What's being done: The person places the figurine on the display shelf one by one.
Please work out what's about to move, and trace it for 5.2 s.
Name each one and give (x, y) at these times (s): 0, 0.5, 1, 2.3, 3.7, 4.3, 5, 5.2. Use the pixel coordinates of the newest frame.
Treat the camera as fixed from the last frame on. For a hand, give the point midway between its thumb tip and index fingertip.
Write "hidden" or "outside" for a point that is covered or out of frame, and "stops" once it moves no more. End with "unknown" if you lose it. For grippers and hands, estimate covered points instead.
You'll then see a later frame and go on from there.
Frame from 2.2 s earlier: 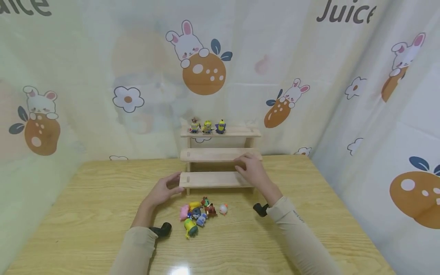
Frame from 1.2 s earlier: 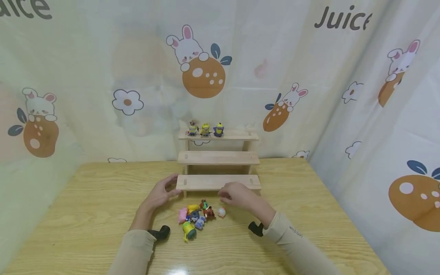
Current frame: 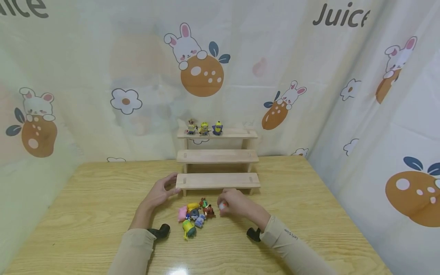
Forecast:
small white chicken figurine: (222, 206) (222, 204) (225, 180) (230, 129) stops
right hand: (226, 207) (225, 201) (231, 177) (236, 127) stops

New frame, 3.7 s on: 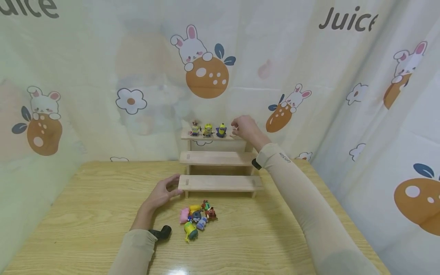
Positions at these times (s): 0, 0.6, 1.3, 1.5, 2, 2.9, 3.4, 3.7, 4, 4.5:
right hand: (239, 129) (239, 129) (239, 129) (238, 129) (232, 131) (213, 204) (214, 210) (217, 214) (218, 211) (220, 203)

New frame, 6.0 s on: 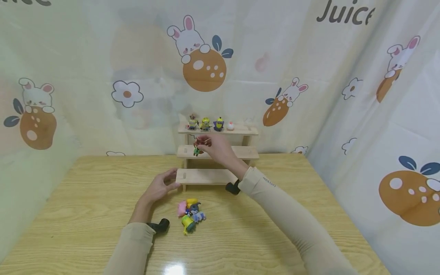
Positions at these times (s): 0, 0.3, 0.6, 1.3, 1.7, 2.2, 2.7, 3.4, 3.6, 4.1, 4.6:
fox figurine in green shirt: (197, 146) (196, 144) (193, 144) (190, 143) stops
right hand: (205, 143) (204, 141) (201, 140) (197, 138) (196, 136) (197, 135) (199, 134) (200, 169) (201, 193) (199, 207) (200, 208)

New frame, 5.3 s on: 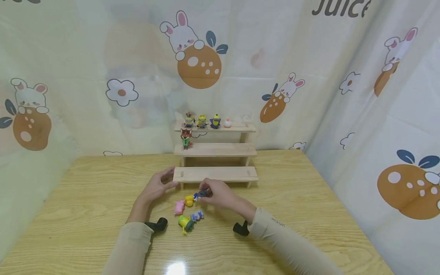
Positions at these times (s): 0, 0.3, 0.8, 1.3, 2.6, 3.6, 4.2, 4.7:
dark blue Kuromi figurine: (202, 194) (204, 191) (206, 182) (206, 161) (202, 141) stops
right hand: (207, 193) (209, 190) (211, 179) (212, 158) (209, 138) (209, 139) (209, 153) (197, 199)

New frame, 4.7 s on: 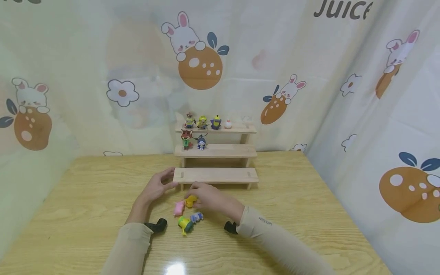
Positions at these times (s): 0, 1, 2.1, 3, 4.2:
yellow duck figurine: (190, 202) (197, 198) (201, 200) (202, 202) (215, 148)
right hand: (197, 200) (203, 198) (206, 198) (208, 199) (222, 147)

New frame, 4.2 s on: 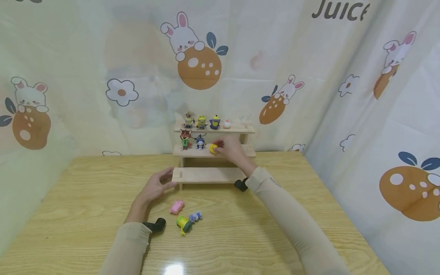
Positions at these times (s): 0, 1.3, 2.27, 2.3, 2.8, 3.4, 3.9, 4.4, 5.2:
pink pig figurine: (177, 207) (177, 207) (177, 207) (177, 207) (179, 208) (189, 200) (209, 183) (228, 154) (232, 149)
right hand: (221, 147) (221, 144) (183, 203) (183, 204) (185, 207) (194, 200) (213, 181) (232, 154) (237, 147)

